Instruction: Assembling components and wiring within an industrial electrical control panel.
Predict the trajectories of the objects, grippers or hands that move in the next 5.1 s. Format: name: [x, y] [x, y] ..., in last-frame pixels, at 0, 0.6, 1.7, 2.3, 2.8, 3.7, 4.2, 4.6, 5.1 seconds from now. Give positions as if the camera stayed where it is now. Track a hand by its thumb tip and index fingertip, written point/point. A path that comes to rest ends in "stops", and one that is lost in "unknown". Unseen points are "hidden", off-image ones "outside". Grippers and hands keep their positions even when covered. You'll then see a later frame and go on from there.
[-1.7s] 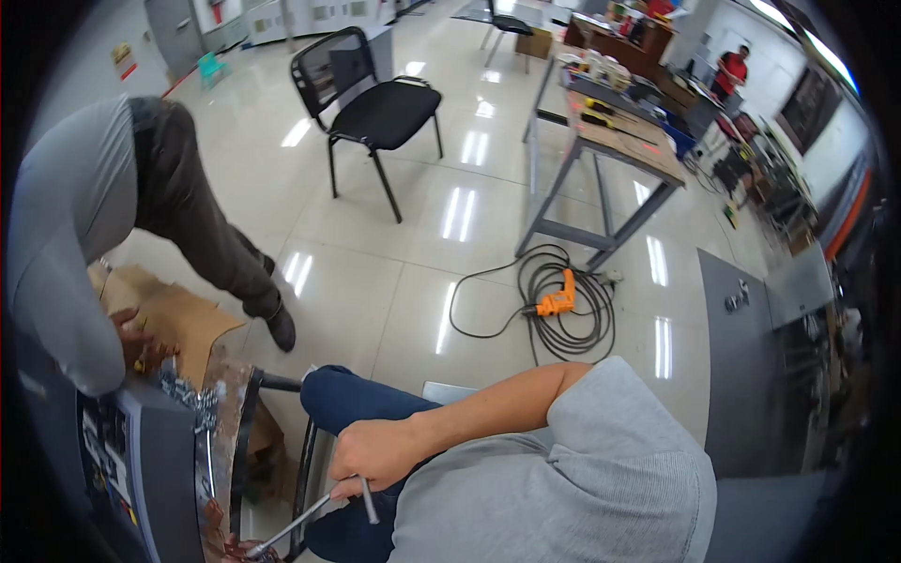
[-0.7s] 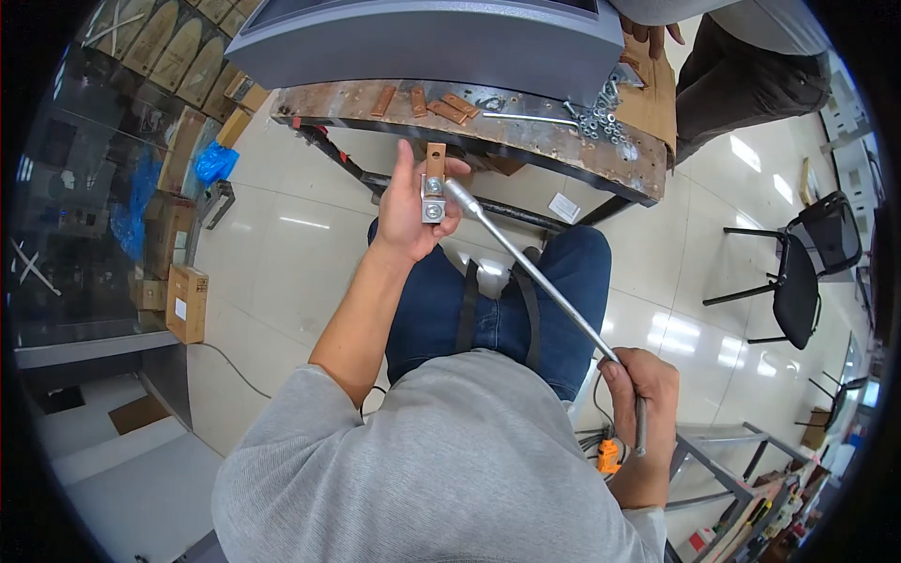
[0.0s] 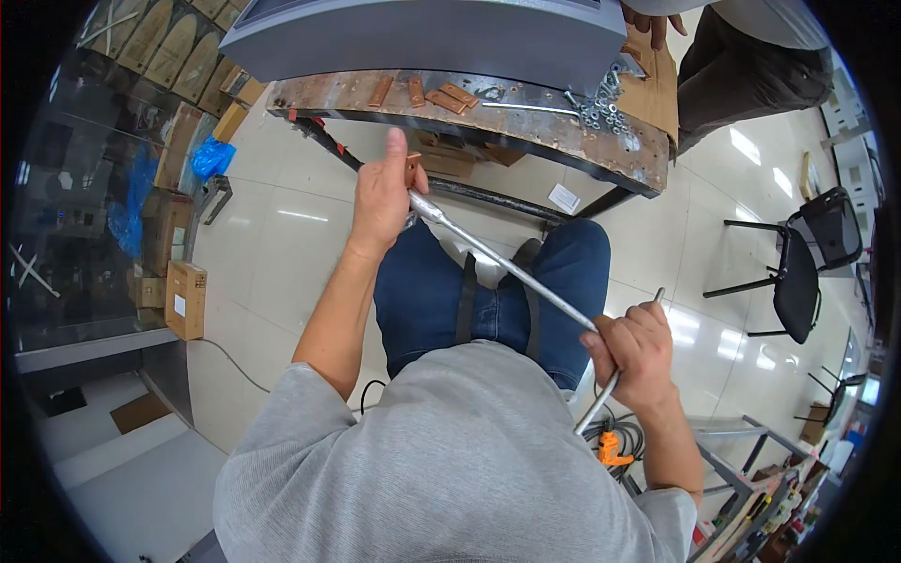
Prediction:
T-handle socket wrench: [518, 273] [500, 262] [497, 250] [489, 245] [497, 256] [448, 196] [453, 206] [452, 221] [446, 226]
copper bar with bolted silver terminal lug: [412, 183] [364, 172] [532, 282] [518, 281] [527, 296] [474, 243] [464, 250] [476, 272] [467, 274]
blue-handled pliers: hidden hidden outside outside [382, 39] [436, 304] [438, 302] [450, 312] [449, 311]
left hand: [396, 130]/[420, 192] [329, 145]/[371, 170] outside outside unknown
right hand: [588, 333]/[597, 321] [620, 311]/[614, 346] [544, 298]/[542, 281] [536, 284]/[534, 276] [546, 296]/[537, 294] [495, 233]/[481, 239] [474, 257]/[475, 249] [484, 277]/[480, 268] [475, 276]/[470, 267]

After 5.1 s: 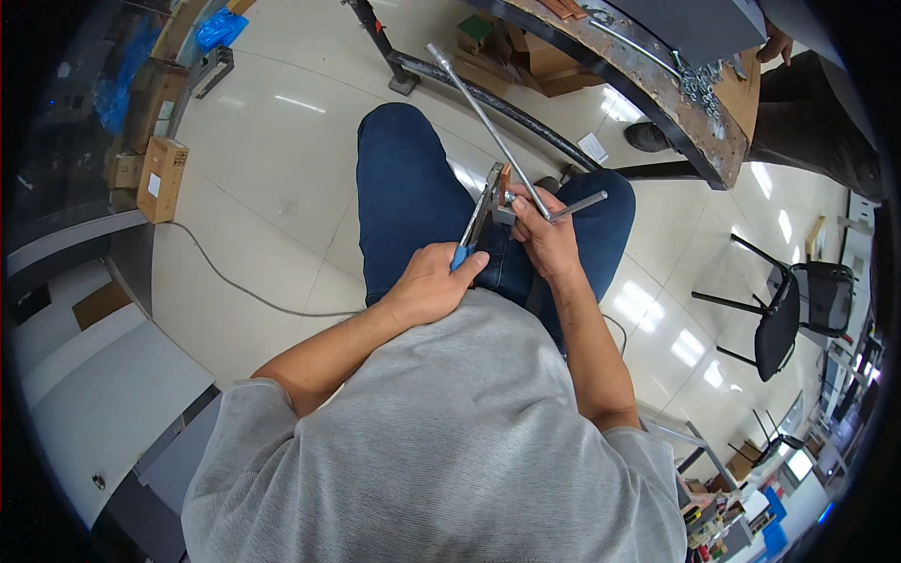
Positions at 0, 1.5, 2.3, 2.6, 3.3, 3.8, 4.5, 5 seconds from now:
T-handle socket wrench: [496, 135] [533, 125] [517, 130] [515, 129] [519, 125] [547, 154] [517, 197] [508, 194]
copper bar with bolted silver terminal lug: [504, 196] [515, 184] [510, 186] [507, 184] [509, 192] [402, 129] stops
blue-handled pliers: [470, 232] [469, 229] [470, 233] [468, 225] [474, 227] [384, 191] [373, 184] [370, 176]
left hand: [483, 257]/[466, 274] [484, 247]/[465, 267] [481, 255]/[457, 269] [481, 246]/[454, 246] [489, 245]/[468, 256] [416, 189]/[411, 211] [405, 187]/[396, 204] [399, 181]/[387, 195]
right hand: [515, 200]/[508, 189] [533, 187]/[524, 183] [525, 188]/[517, 186] [522, 184]/[517, 180] [522, 188]/[515, 181] [581, 214]/[571, 211] [593, 260]/[601, 251] [589, 248]/[592, 249]

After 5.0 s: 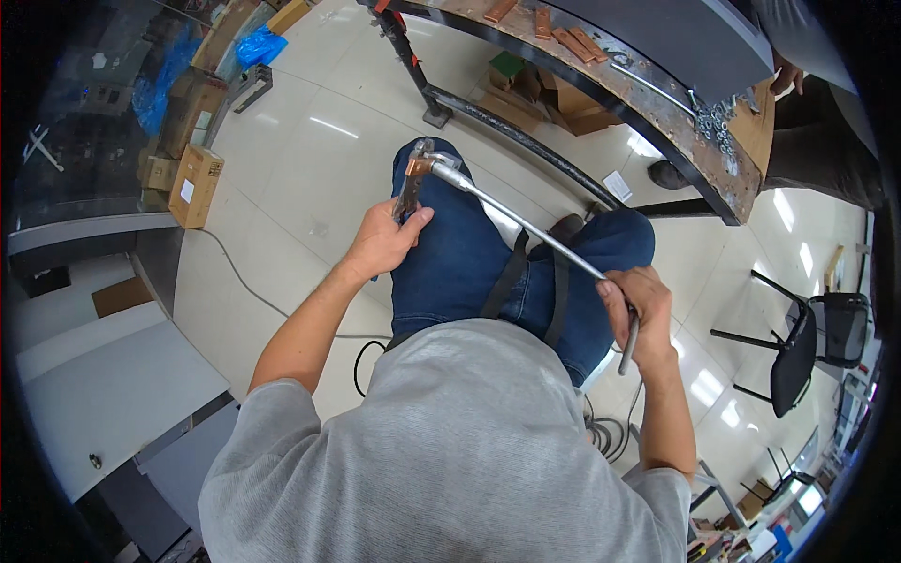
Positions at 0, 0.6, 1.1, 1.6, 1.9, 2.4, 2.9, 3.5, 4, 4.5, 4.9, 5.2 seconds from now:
T-handle socket wrench: [532, 229] [526, 231] [561, 221] [528, 212] [558, 197] [610, 168] [643, 186] [642, 182] [636, 178] [529, 206] stops
copper bar with bolted silver terminal lug: [429, 163] [424, 161] [382, 135] [379, 127] [379, 115] [378, 108] [378, 116] [386, 116] [383, 119] [421, 115] stops
blue-handled pliers: [404, 205] [400, 196] [389, 186] [392, 178] [393, 167] [394, 167] [392, 172] [397, 173] [394, 178] [415, 173] [409, 174] [407, 174]
left hand: [431, 212]/[419, 224] [423, 197]/[415, 208] [412, 180]/[415, 200] [413, 175]/[419, 190] [416, 168]/[424, 180] [416, 163]/[423, 178] [416, 169]/[424, 184] [421, 170]/[425, 188] [425, 174]/[427, 188] [446, 178]/[441, 186] [442, 177]/[437, 194] [440, 180]/[429, 193]
right hand: [605, 282]/[609, 284] [607, 279]/[595, 301] [633, 287]/[619, 306] [615, 290]/[606, 296] [639, 276]/[617, 301] [633, 246]/[615, 274] [642, 247]/[629, 263] [642, 247]/[628, 262] [638, 244]/[626, 263] [601, 273]/[598, 275] stops

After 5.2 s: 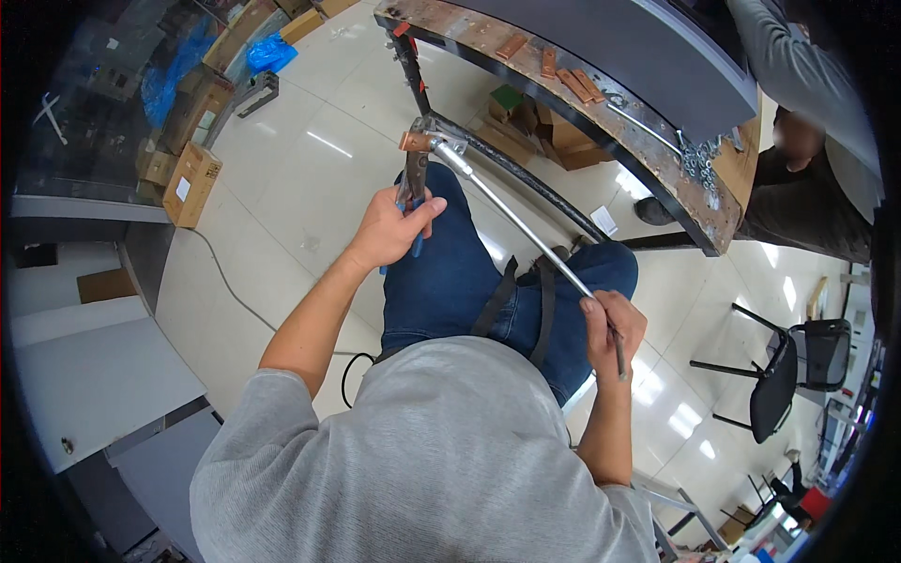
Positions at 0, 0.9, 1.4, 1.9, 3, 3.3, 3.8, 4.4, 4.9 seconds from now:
T-handle socket wrench: [522, 228] [518, 237] [510, 251] [508, 249] [483, 266] [477, 260] [502, 266] [668, 146] [675, 137]
copper bar with bolted silver terminal lug: [429, 142] [435, 157] [440, 175] [442, 176] [412, 210] [413, 213] [381, 209] [426, 194] [457, 175]
blue-handled pliers: [411, 194] [406, 191] [412, 205] [412, 206] [391, 235] [390, 237] [369, 245] [402, 228] [433, 221]
left hand: [441, 203]/[429, 215] [424, 204]/[410, 214] [427, 212]/[413, 226] [425, 211]/[413, 223] [400, 242]/[392, 254] [400, 243]/[393, 255] [381, 239]/[379, 258] [415, 229]/[414, 252] [452, 226]/[454, 247]
right hand: [587, 297]/[590, 299] [585, 294]/[585, 313] [566, 301]/[566, 324] [566, 299]/[561, 325] [542, 301]/[544, 328] [542, 297]/[547, 324] [579, 293]/[577, 321] [717, 189]/[717, 209] [723, 206]/[742, 191]

